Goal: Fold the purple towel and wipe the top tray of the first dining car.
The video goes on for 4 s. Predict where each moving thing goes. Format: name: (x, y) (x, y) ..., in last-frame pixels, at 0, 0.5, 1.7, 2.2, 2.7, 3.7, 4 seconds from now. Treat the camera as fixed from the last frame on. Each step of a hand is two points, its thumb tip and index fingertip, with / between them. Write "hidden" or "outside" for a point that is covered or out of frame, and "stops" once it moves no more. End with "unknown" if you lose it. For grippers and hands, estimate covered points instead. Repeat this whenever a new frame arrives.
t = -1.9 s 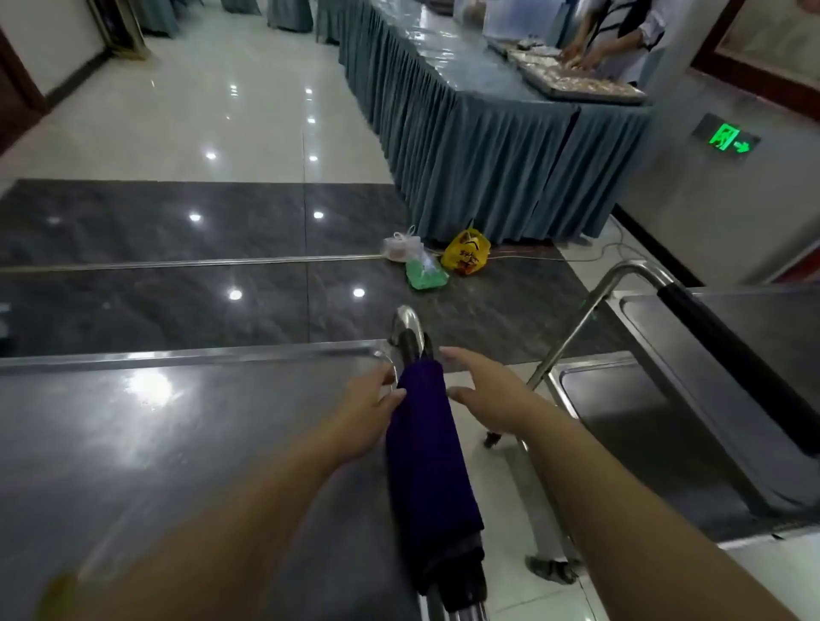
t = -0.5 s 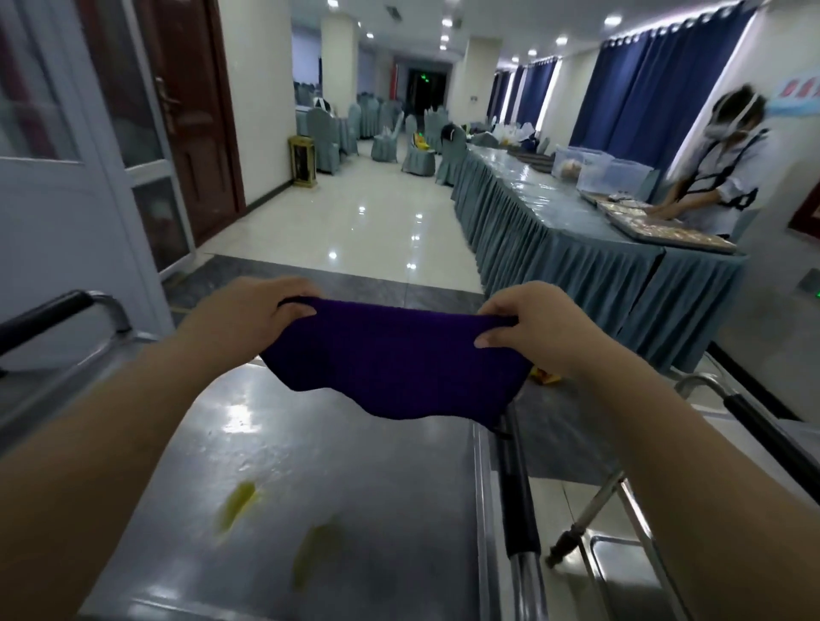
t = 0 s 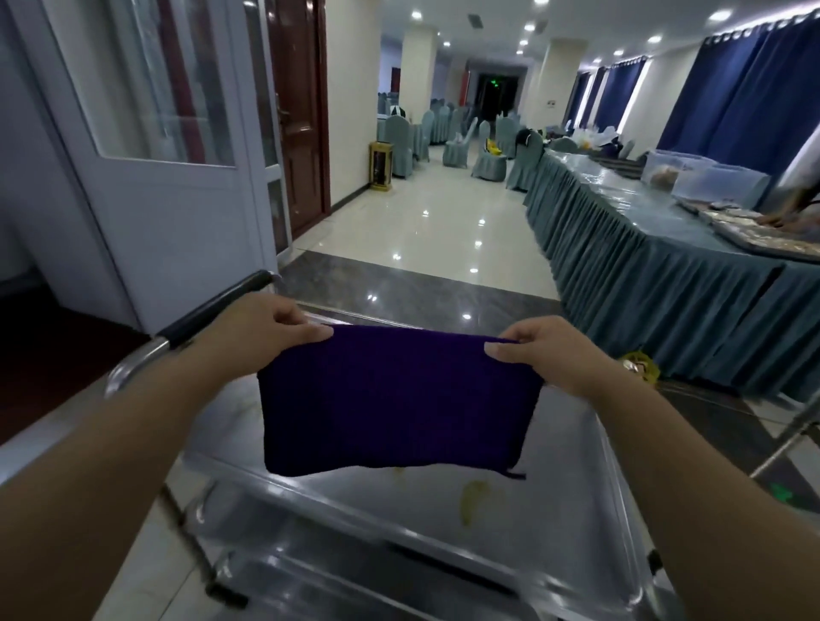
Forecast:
purple towel: (397, 398) (338, 410) (342, 331) (296, 357) (263, 352) (296, 306) (281, 318)
left hand: (334, 328)/(312, 342) (339, 358)/(337, 369) (322, 295)/(318, 288) (282, 354)/(291, 325) (252, 301)/(257, 284) (247, 290)/(244, 271) (248, 290)/(246, 272)
right hand: (485, 350)/(489, 356) (358, 363)/(348, 360) (367, 308)/(400, 274) (310, 363)/(311, 338) (265, 336)/(270, 334) (287, 315)/(300, 295) (280, 325)/(286, 305)

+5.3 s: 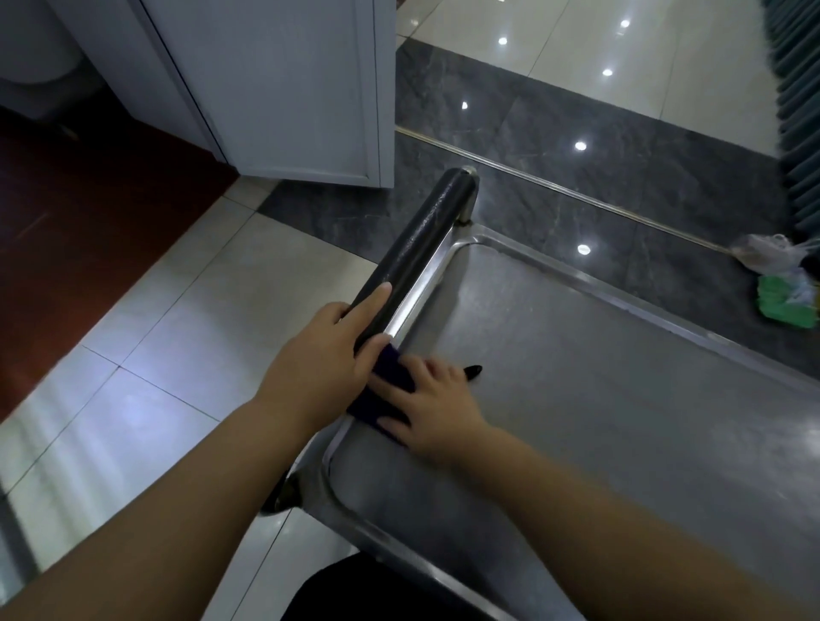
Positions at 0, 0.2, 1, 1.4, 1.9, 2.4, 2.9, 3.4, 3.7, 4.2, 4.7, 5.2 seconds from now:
purple towel: (388, 391) (514, 334) (404, 425) (348, 470) (458, 495) (591, 478) (619, 395) (659, 363) (612, 324) (611, 279) (683, 330) (699, 349)
left hand: (382, 332)/(381, 271) (387, 327)/(384, 269) (363, 362)/(363, 302) (335, 407)/(337, 348) (333, 426)/(351, 382) (412, 452)/(418, 429) (422, 441)/(419, 430) (483, 350)/(477, 325) (493, 351)/(481, 339) (496, 355)/(480, 338) (527, 364)/(508, 344) (581, 404)/(569, 367)
right hand: (377, 415)/(366, 363) (494, 336)/(527, 303) (395, 445)/(407, 393) (336, 512)/(344, 456) (457, 521)/(468, 468) (578, 490)/(607, 453) (601, 402)/(630, 373) (626, 366)/(664, 347) (603, 333)/(622, 303) (593, 288)/(620, 265) (659, 341)/(688, 315) (676, 361)/(702, 333)

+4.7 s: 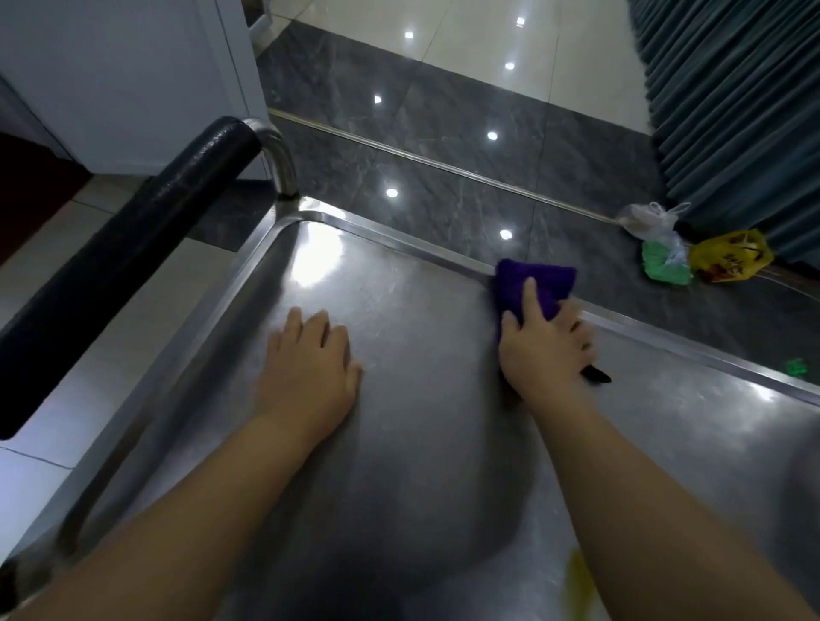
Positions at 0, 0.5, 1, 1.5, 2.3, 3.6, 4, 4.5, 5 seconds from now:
purple towel: (532, 294) (548, 313) (502, 375) (497, 454) (654, 544) outside outside outside (671, 576)
left hand: (356, 355)/(339, 334) (422, 394)/(412, 352) (418, 395)/(408, 352) (422, 499)/(417, 449) (400, 556)/(403, 493) outside/(368, 573) (494, 602)/(487, 549) (535, 577)/(529, 537) (538, 567)/(527, 536)
right hand: (509, 310)/(536, 277) (527, 329)/(551, 295) (495, 406)/(502, 359) (496, 498)/(497, 443) (628, 555)/(666, 518) outside outside outside/(677, 609) (672, 600)/(675, 535)

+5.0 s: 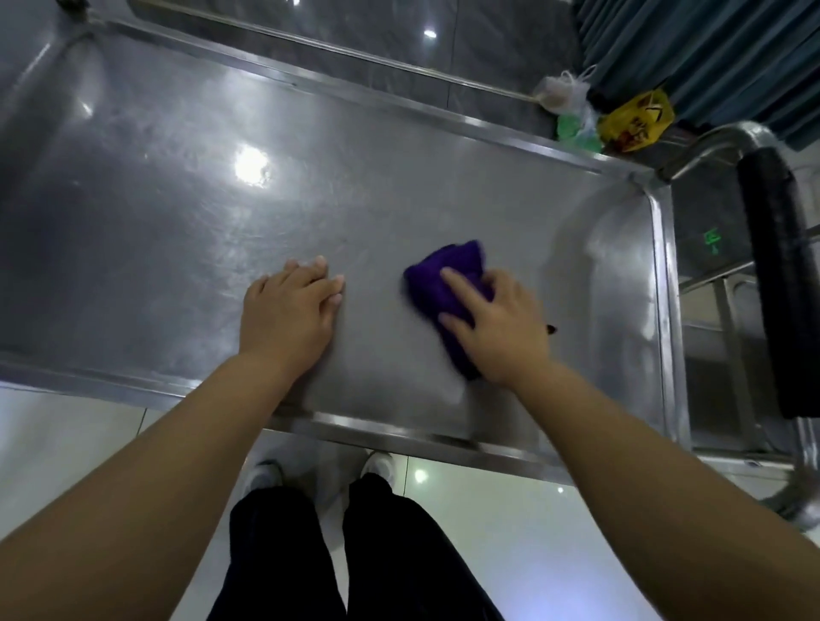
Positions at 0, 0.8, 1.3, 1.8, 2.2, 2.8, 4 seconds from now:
purple towel: (448, 293) (414, 210) (441, 160) (427, 122) (484, 168) (634, 182) (588, 286)
left hand: (333, 292)/(335, 282) (345, 244)/(329, 264) (364, 172)/(354, 163) (365, 171)/(357, 159) (388, 163)/(371, 161) (480, 209)/(480, 193) (460, 288)/(457, 260)
right hand: (446, 307)/(454, 264) (409, 236)/(412, 193) (441, 175)/(445, 137) (424, 137)/(431, 102) (483, 180)/(491, 145) (624, 183)/(653, 170) (582, 303)/(596, 265)

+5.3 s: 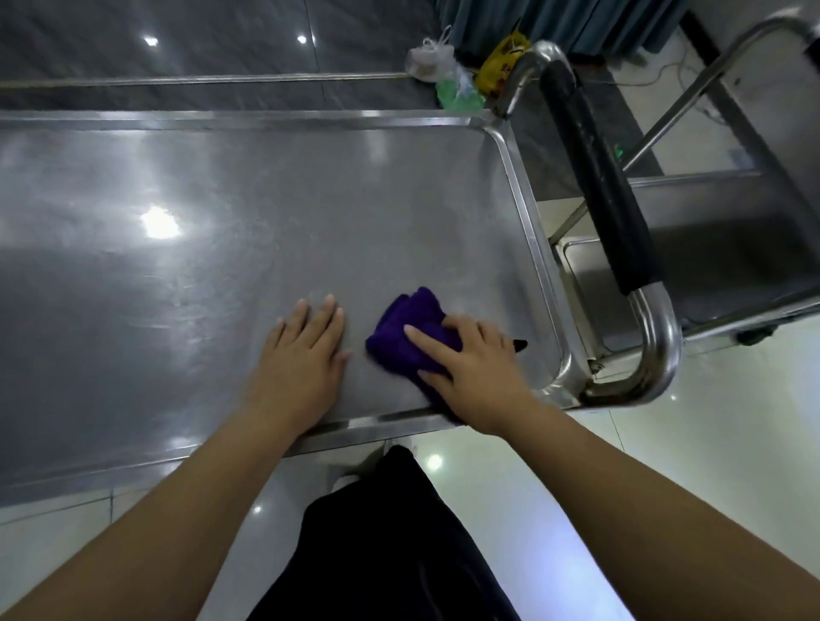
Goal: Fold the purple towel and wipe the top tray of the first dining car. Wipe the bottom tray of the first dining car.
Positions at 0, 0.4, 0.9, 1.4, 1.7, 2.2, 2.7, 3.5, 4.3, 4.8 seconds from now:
purple towel: (413, 337) (403, 372) (461, 375) (425, 389) (378, 420) (301, 545) (135, 551) (48, 463) (49, 403) (92, 368)
left hand: (346, 348)/(338, 307) (345, 347)/(339, 305) (343, 353)/(338, 310) (274, 485)/(274, 451) (272, 523)/(263, 471) outside outside outside outside outside
right hand: (421, 366)/(412, 322) (408, 401)/(401, 354) (464, 398)/(472, 353) (422, 425)/(424, 374) (395, 453)/(375, 404) (299, 564)/(290, 513) (127, 564)/(131, 513) (47, 472)/(35, 442) (58, 409)/(37, 388) (90, 376)/(80, 351)

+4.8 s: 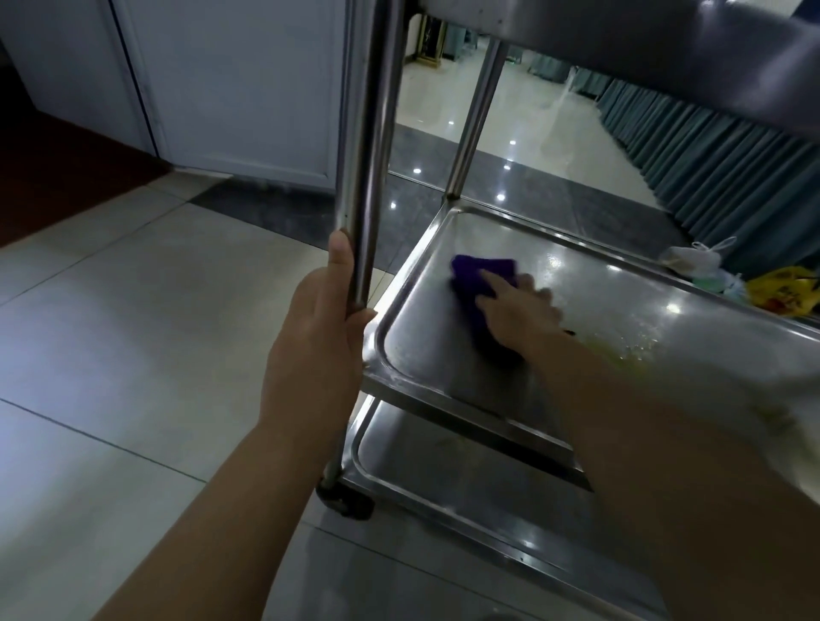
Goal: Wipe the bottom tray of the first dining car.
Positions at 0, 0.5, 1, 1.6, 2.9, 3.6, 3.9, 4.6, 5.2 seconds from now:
purple towel: (482, 292) (569, 340) (612, 377) (552, 325) (739, 438) (640, 449) (747, 484) (768, 485) (790, 413)
left hand: (367, 317)/(344, 231) (436, 365)/(432, 351) (431, 369)/(421, 386) (473, 359)/(466, 366) (556, 419)/(550, 416) (550, 411)/(559, 393) (551, 414)/(557, 405) (709, 470)/(673, 440) (718, 478)/(673, 451)
right hand: (481, 297)/(481, 269) (563, 342)/(574, 312) (604, 377)/(614, 347) (539, 331)/(546, 307) (726, 441)/(740, 414) (649, 470)/(636, 428) (742, 492)/(745, 459) (793, 504)/(772, 459) (801, 420)/(787, 389)

